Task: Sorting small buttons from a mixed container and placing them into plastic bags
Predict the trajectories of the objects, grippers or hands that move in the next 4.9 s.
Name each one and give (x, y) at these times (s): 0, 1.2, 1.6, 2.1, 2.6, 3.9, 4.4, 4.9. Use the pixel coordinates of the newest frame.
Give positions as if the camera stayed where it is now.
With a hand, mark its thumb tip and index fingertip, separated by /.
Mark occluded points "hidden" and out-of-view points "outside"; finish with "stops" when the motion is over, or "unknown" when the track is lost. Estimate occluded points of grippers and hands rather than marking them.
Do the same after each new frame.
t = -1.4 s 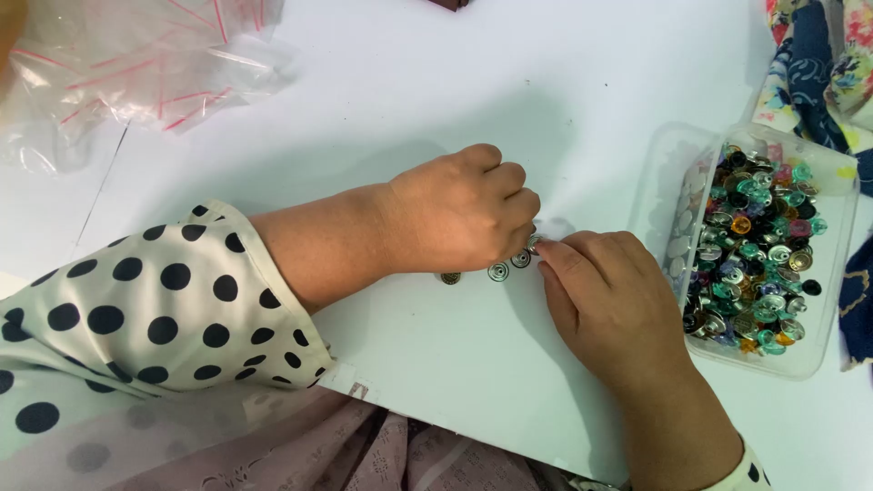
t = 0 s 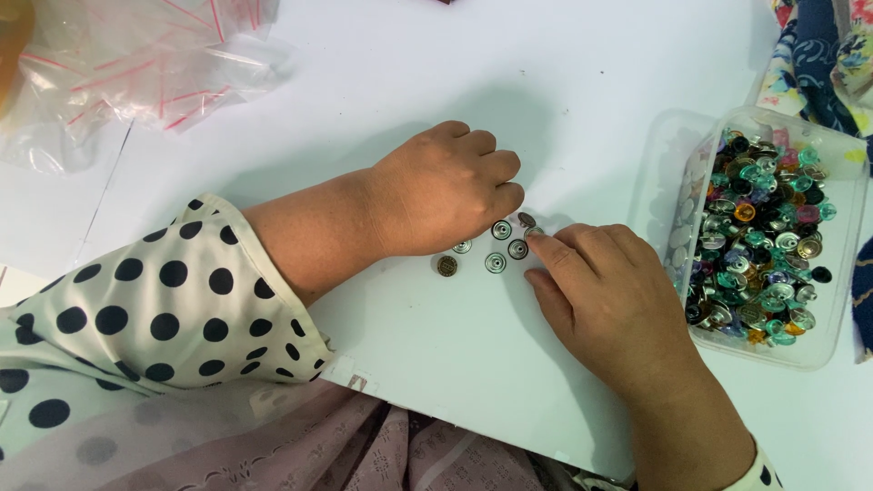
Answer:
left hand: (467, 177)/(475, 201) (478, 183)/(481, 202) (478, 182)/(479, 202) (476, 181)/(479, 202) (476, 182)/(481, 201) (697, 180)/(710, 197) (700, 201)/(736, 212) (702, 222)/(684, 209)
right hand: (531, 270)/(532, 237) (532, 277)/(535, 246) (532, 278)/(534, 247) (534, 279)/(534, 247) (538, 272)/(539, 241) (839, 222)/(811, 204) (796, 230)/(783, 199) (723, 230)/(733, 218)

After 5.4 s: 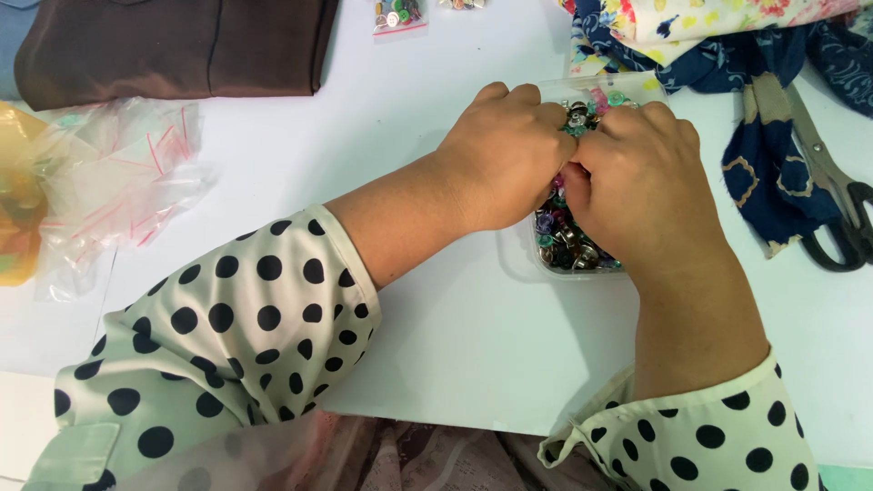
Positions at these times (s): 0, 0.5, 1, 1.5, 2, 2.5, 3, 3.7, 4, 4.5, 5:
silver metal button: hidden (397, 219) (356, 249) (342, 233) (351, 226) (358, 226) hidden hidden hidden hidden hidden
silver metal button: hidden hidden (417, 247) (412, 258) (393, 209) (394, 219) stops
silver metal button: hidden hidden hidden hidden hidden hidden hidden hidden hidden (651, 87) (619, 105)
left hand: (539, 168)/(538, 175) (396, 223)/(390, 219) (350, 250)/(348, 246) (338, 239)/(338, 231) (346, 234)/(344, 226) (353, 233)/(348, 227) (350, 223)/(353, 207) (534, 135)/(538, 148) (536, 121)/(545, 122) (531, 121)/(541, 128) (524, 125)/(558, 120)
right hand: (578, 167)/(592, 172) (496, 180)/(495, 190) (396, 240)/(387, 241) (384, 258)/(383, 257) (369, 206)/(364, 209) (368, 221)/(371, 222) (500, 137)/(497, 138) (594, 148)/(570, 140) (590, 146)/(584, 149) (666, 96)/(670, 96) (637, 111)/(640, 115)

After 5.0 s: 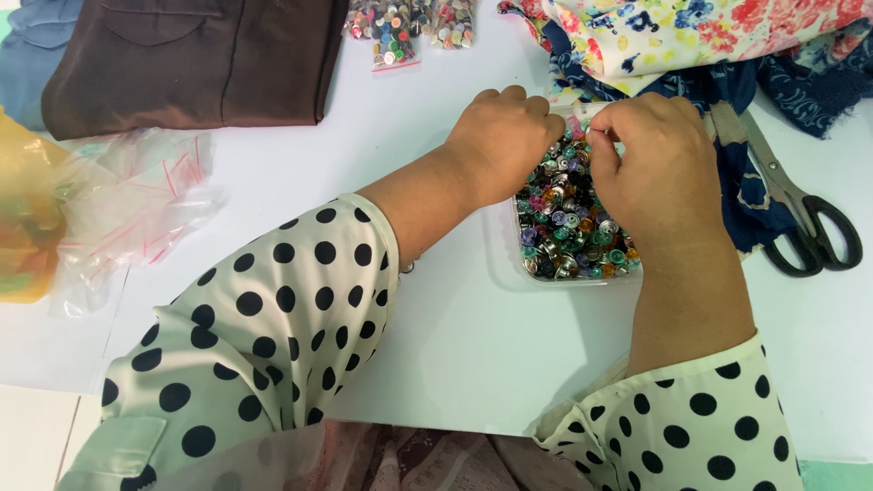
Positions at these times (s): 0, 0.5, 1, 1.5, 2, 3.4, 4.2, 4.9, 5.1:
silver metal button: (588, 130) (499, 194) (420, 251) (412, 241) stops
left hand: (506, 149)/(536, 143) (371, 199)/(376, 202) (365, 230)/(359, 229) (365, 233)/(364, 226) (377, 227)/(380, 223) (548, 148)/(560, 141) stops
right hand: (602, 134)/(604, 138) (415, 253)/(398, 261) (400, 240)/(401, 244) (391, 243)/(385, 236) (607, 127)/(604, 119) (595, 162)/(582, 148) (568, 185)/(555, 167) (567, 182)/(564, 179) (570, 174)/(571, 169)

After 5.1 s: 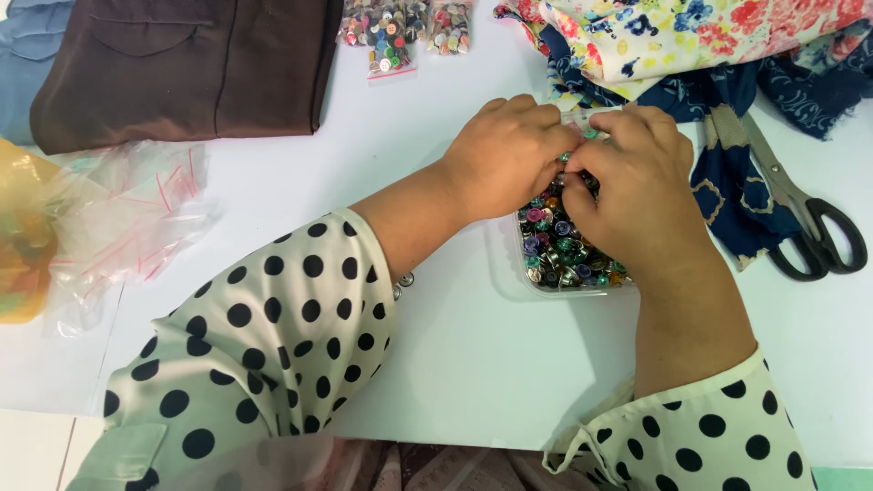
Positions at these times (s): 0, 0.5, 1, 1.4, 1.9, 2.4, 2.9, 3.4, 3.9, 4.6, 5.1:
teal translucent button: hidden (402, 226) (344, 245) (353, 249) (354, 253) (357, 271) (348, 302) hidden hidden hidden (375, 265)
silver metal button: hidden hidden (466, 263) (391, 284) (394, 282) (389, 273) stops
left hand: (552, 160)/(566, 150) (407, 232)/(409, 224) (362, 252)/(356, 240) (369, 258)/(363, 240) (367, 258)/(363, 247) (379, 282)/(373, 266) (380, 326)/(387, 304) (381, 330)/(383, 314) (390, 324)/(390, 309) (387, 320)/(387, 306) (384, 320)/(386, 299)
right hand: (575, 180)/(576, 174) (583, 168)/(579, 172) (482, 261)/(478, 256) (402, 284)/(400, 280) (407, 280)/(398, 267) (408, 289)/(391, 262) (379, 305)/(370, 297) (371, 318)/(364, 306) (405, 301)/(403, 291) (405, 288)/(404, 276) (430, 287)/(424, 268)

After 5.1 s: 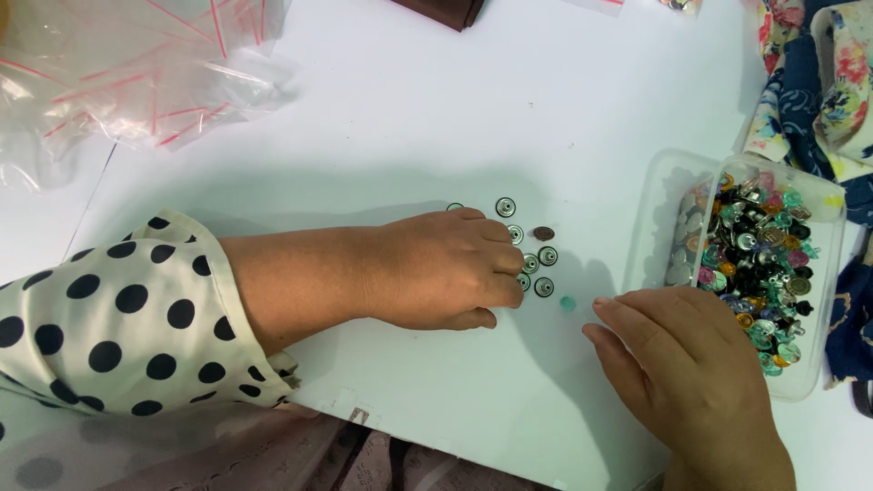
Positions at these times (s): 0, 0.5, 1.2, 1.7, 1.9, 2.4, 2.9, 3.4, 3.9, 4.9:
left hand: (486, 321)/(499, 300) (486, 324)/(502, 302) (509, 284)/(510, 277) (510, 273)/(509, 264) (507, 276)/(512, 266) (496, 285)/(505, 270) (499, 290)/(505, 276) (496, 291)/(505, 276) (498, 290)/(503, 275) (484, 303)/(511, 275)
right hand: (592, 327)/(604, 308) (625, 307)/(632, 294) (600, 303)/(602, 293) (661, 281)/(662, 287) (638, 285)/(639, 279) (631, 292)/(637, 279) (630, 295)/(633, 282) (627, 301)/(631, 284) (625, 300)/(632, 289) (619, 308)/(626, 291)

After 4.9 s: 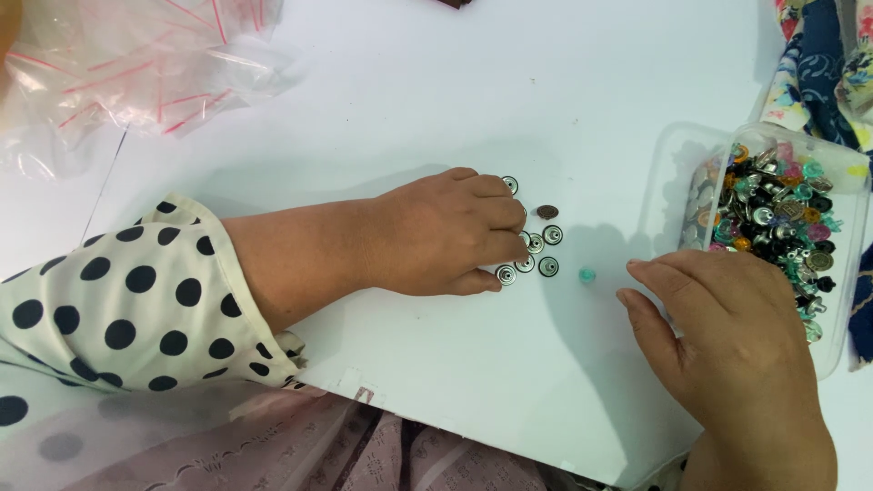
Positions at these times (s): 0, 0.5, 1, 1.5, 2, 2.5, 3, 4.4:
left hand: (490, 286)/(517, 257) (499, 276)/(512, 256) (504, 273)/(515, 259) (507, 271)/(516, 259) (507, 274)/(517, 261) (526, 277)/(536, 261) (727, 280)/(715, 273) (754, 210)/(756, 234)
right hand: (628, 287)/(635, 269) (629, 286)/(638, 269) (632, 288)/(643, 271) (762, 253)/(772, 226) (765, 247)/(761, 226) (783, 267)/(773, 239) (759, 293)/(779, 259) (755, 295)/(739, 299)

